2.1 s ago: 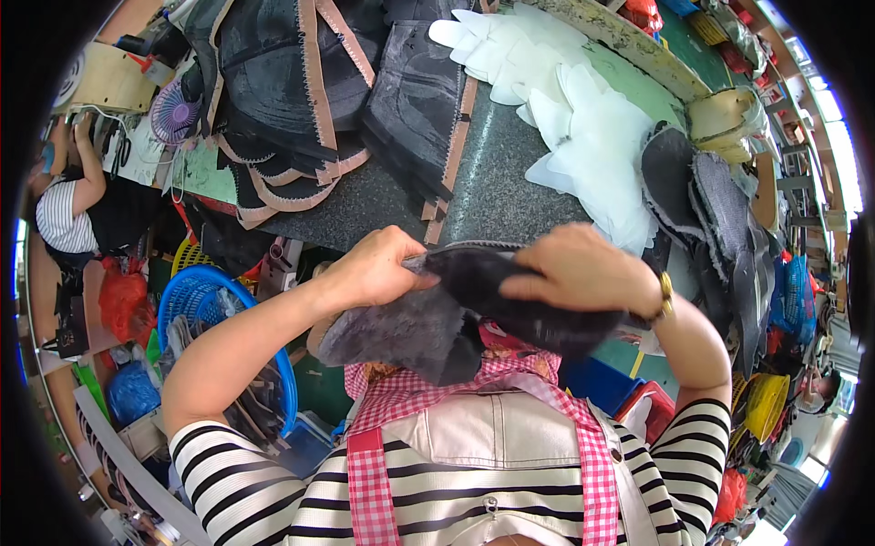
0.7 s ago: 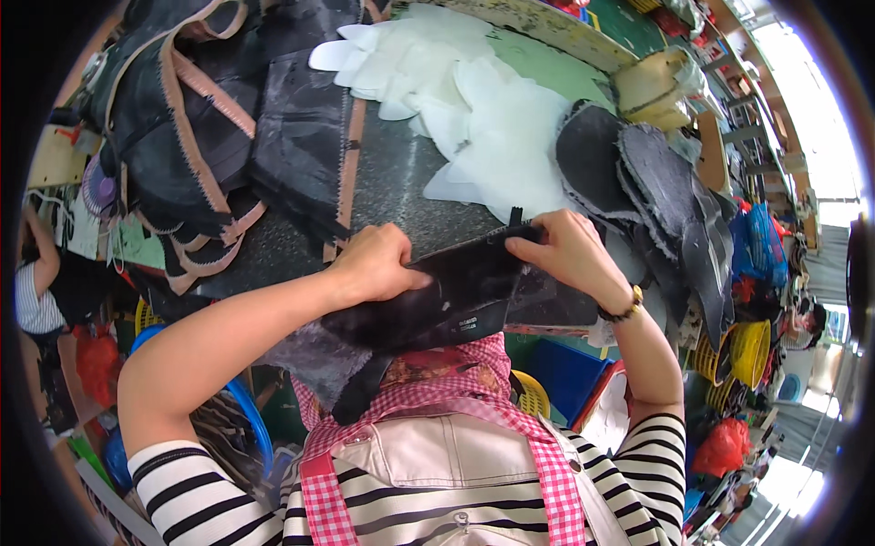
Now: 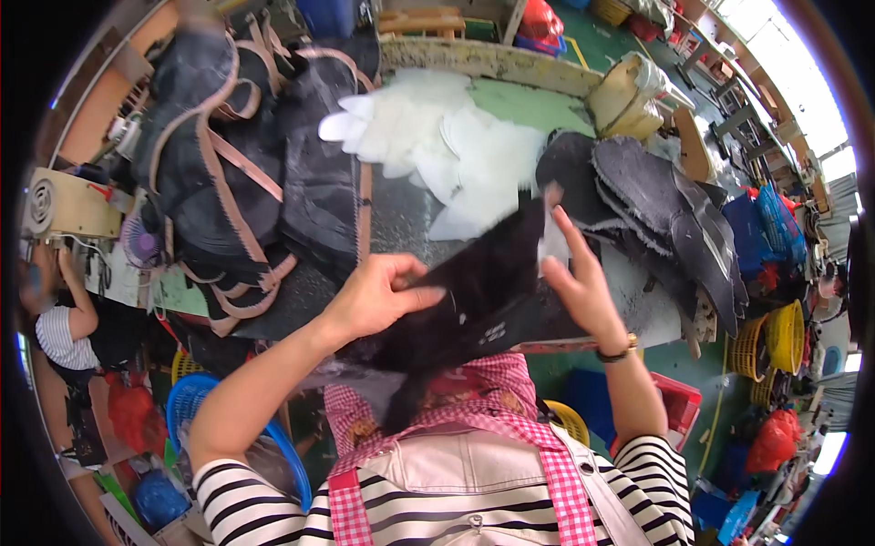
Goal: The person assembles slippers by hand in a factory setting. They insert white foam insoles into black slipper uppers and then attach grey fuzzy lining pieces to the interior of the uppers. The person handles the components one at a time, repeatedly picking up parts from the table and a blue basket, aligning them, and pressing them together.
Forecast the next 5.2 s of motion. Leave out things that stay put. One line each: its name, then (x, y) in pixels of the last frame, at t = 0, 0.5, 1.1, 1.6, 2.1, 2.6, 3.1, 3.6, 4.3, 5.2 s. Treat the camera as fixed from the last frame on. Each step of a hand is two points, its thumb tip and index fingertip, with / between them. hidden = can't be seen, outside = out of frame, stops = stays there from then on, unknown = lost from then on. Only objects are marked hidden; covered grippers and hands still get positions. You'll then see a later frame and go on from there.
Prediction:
black boot upper with grey fuzzy lining: (444, 311) (397, 245) (408, 263) (480, 409) (364, 443) (245, 413) (140, 501) (222, 480) (202, 476) (202, 476)
black boot upper with tan trim: (325, 164) (325, 164) (325, 164) (325, 164) (325, 164) (325, 164) (325, 164) (325, 164) (336, 185) (298, 149)
left hand: (439, 290)/(429, 288) (369, 234)/(374, 229) (406, 307)/(382, 270) (442, 428)/(430, 397) (342, 405)/(314, 395) (172, 306)/(189, 276) (130, 468)/(110, 466) (231, 469)/(216, 468) (334, 96)/(305, 73) (257, 94)/(250, 88)
right hand: (537, 263)/(556, 213) (412, 239)/(404, 152) (503, 313)/(478, 291) (489, 331)/(537, 309) (298, 341)/(313, 301) (321, 395)/(321, 374) (292, 311)/(276, 289) (387, 290)/(380, 286) (450, 289)/(438, 283) (385, 162)/(392, 139)

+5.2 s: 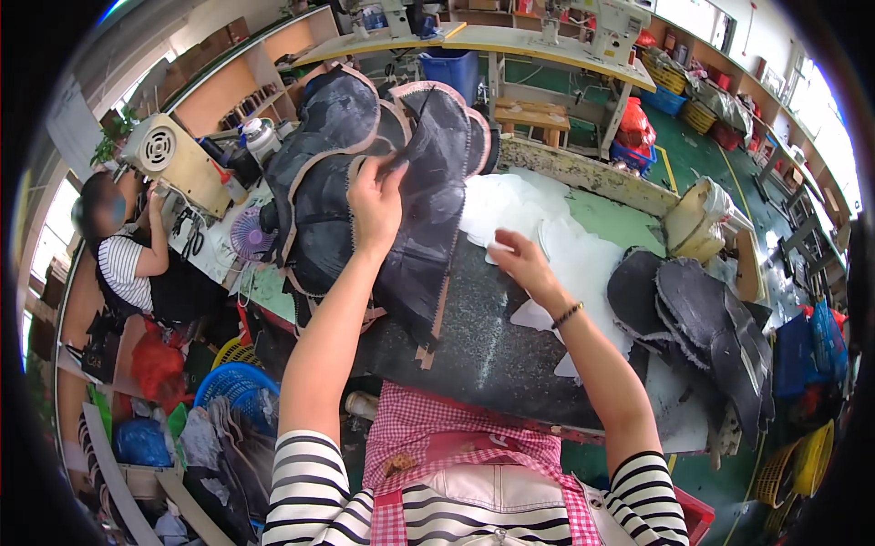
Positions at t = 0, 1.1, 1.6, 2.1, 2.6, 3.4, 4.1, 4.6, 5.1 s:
black boot upper with tan trim: (424, 218) (418, 281) (416, 282) (418, 281) (412, 273) (409, 277) (501, 369) (494, 381) (494, 381)
white triangular toe insert: hidden hidden (562, 257) (616, 261) (507, 331) (496, 341) (603, 340) (591, 362) (591, 362)
left hand: (404, 164)/(398, 156) (546, 348)/(555, 324) (565, 369)/(563, 336) (571, 364)/(562, 327) (480, 334)/(474, 344) (377, 292)/(395, 275) (467, 413)/(469, 380) (486, 267)/(487, 266) (480, 263)/(479, 258)
right hand: (489, 250)/(497, 231) (577, 294)/(573, 269) (568, 290)/(571, 277) (648, 271)/(649, 273) (539, 312)/(540, 313) (495, 285)/(500, 267) (595, 268)/(583, 255) unknown

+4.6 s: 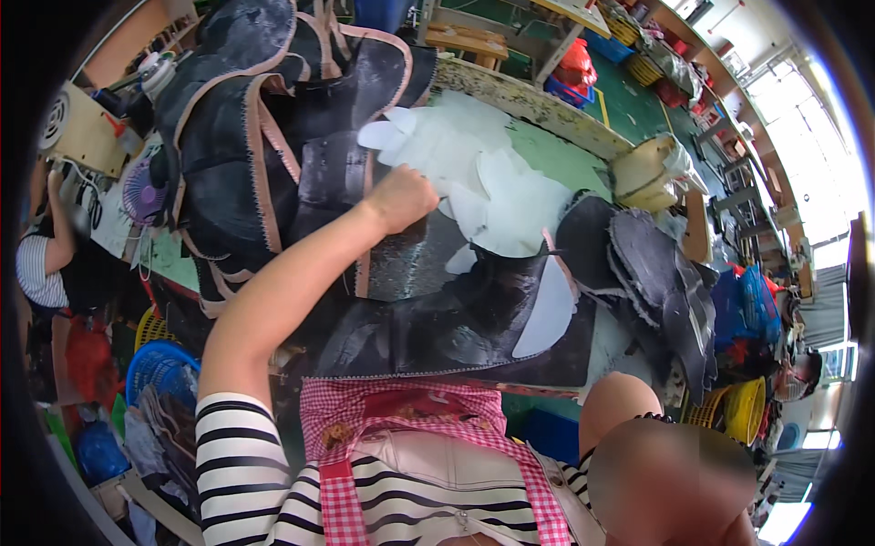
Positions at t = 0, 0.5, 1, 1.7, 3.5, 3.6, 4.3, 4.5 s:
stack of white rounded inserts: (431, 143) (429, 150) (428, 145) (437, 141) (495, 84) (478, 76) (379, 136) (375, 131)
stack of white triangular inserts: (513, 205) (513, 205) (513, 205) (516, 207) (526, 227) (522, 227) (518, 212) (518, 212)
left hand: (412, 203)/(413, 202) (406, 198)/(405, 192) (437, 201)/(432, 184) (437, 189)/(436, 188) (447, 113)/(441, 97) (432, 104)/(429, 87) (368, 211)/(345, 189) (379, 193)/(363, 168)

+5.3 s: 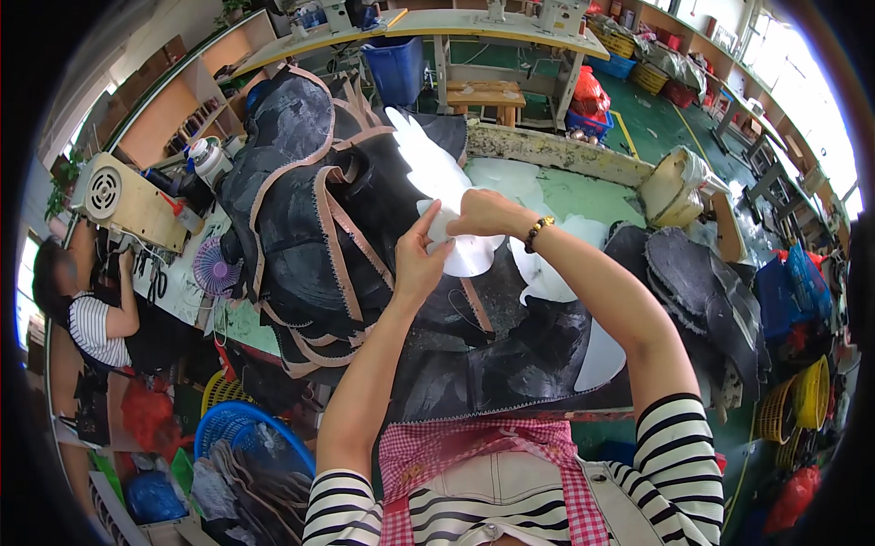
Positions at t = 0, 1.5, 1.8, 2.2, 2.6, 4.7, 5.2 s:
black boot upper with tan trim: (492, 375) (492, 375) (496, 366) (504, 362) (488, 451) (592, 375) (581, 456)
white notched heel insert: (468, 255) (474, 387) (486, 389) (468, 381) hidden hidden hidden
grey and black fuzzy lining: (704, 293) (704, 293) (704, 293) (704, 293) (704, 293) (774, 286) (654, 294)
left hand: (450, 244)/(437, 199) (453, 399)/(446, 395) (463, 429)/(462, 402) (446, 423)/(452, 412) (475, 444)/(477, 407) (651, 359)/(642, 288) (548, 498)/(526, 471)
right hand: (454, 232)/(474, 227) (496, 412)/(489, 389) (490, 413)/(480, 390) (479, 424)/(476, 405) (494, 438)/(500, 406) (781, 316)/(779, 312) (610, 353)/(622, 342)

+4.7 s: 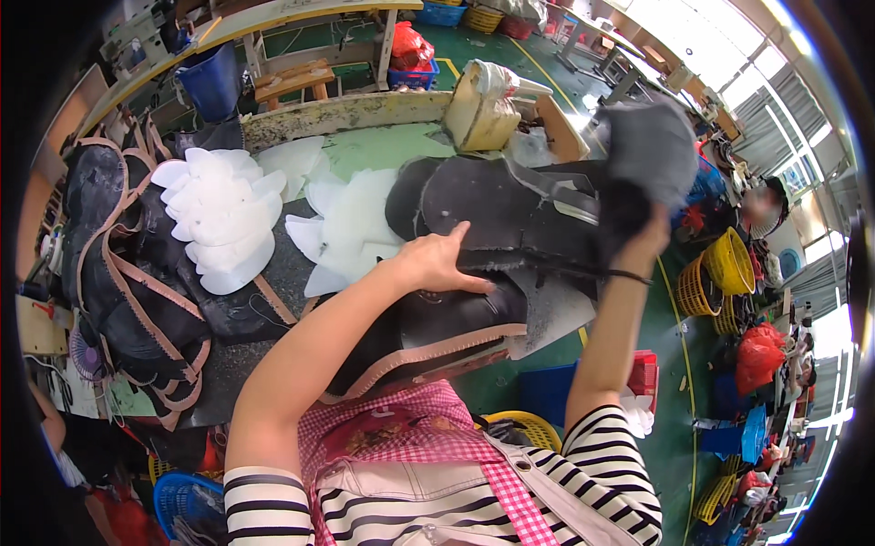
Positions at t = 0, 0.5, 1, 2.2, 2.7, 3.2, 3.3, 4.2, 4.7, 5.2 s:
black boot upper with tan trim: (424, 334) (334, 446) (307, 453) (319, 373) (351, 432) (349, 468) (350, 477) (313, 447) (312, 459) (313, 464)
grey and black fuzzy lining: (640, 177) (443, 228) (308, 363) (377, 321) (318, 395) (293, 411) (289, 412) (301, 387) (255, 362) (264, 365)
left hand: (492, 297)/(466, 223) (372, 496)/(334, 471) (322, 443)/(301, 419) (370, 340)/(342, 336) (329, 436)/(317, 412) (349, 463)/(333, 447) (353, 470)/(337, 456) (305, 423)/(267, 421) (259, 426)/(265, 353) (262, 411)/(251, 406)
right hand: (660, 207)/(656, 204) (419, 310)/(424, 294) (428, 386)/(395, 388) (409, 346)/(392, 314) (404, 407)/(376, 397) (395, 432)/(396, 426) (393, 448)/(395, 444) (332, 390)/(311, 380) (365, 436)/(346, 393) (356, 428)/(349, 380)

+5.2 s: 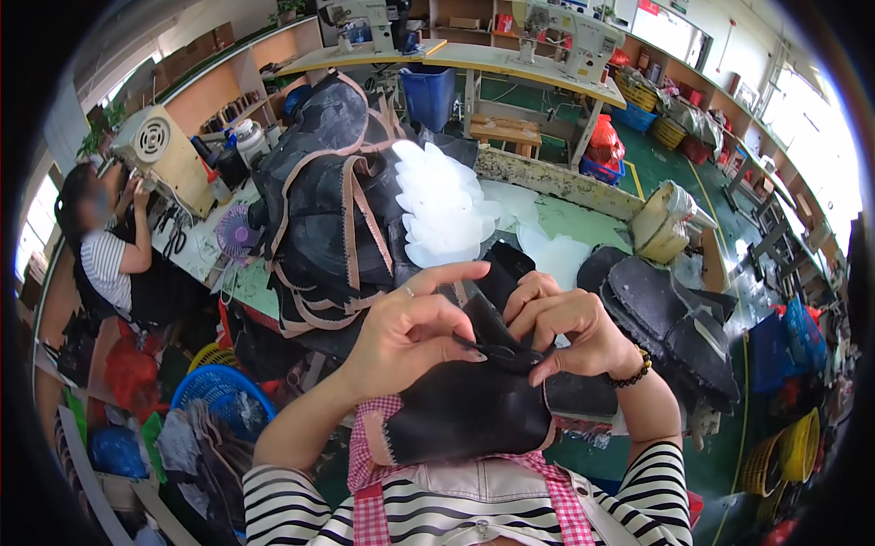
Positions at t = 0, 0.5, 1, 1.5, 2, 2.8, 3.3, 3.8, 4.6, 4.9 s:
black boot upper with tan trim: (465, 412) (466, 429) (468, 440) (426, 388) (432, 349) (459, 366) (471, 382) (487, 384) (471, 387) (481, 378)
grey and black fuzzy lining: (499, 314) (493, 322) (491, 332) (484, 316) (449, 291) (508, 323) (490, 325) (486, 327) (484, 328) (476, 332)
left hand: (462, 349)/(467, 337) (480, 373)/(474, 358) (485, 397)/(486, 329) (435, 314)/(432, 302) (387, 283)/(412, 300) (442, 381)/(461, 353) (438, 382)/(435, 375) (421, 348)/(410, 344) (441, 401)/(435, 375) (441, 393)/(442, 367)
right hand: (532, 391)/(548, 354) (528, 411)/(551, 378) (502, 394)/(558, 388) (507, 346)/(539, 334) (502, 345)/(521, 320) (488, 386)/(486, 341) (483, 391)/(466, 371) (493, 397)/(474, 378) (487, 383)/(468, 348) (478, 321)/(467, 292)

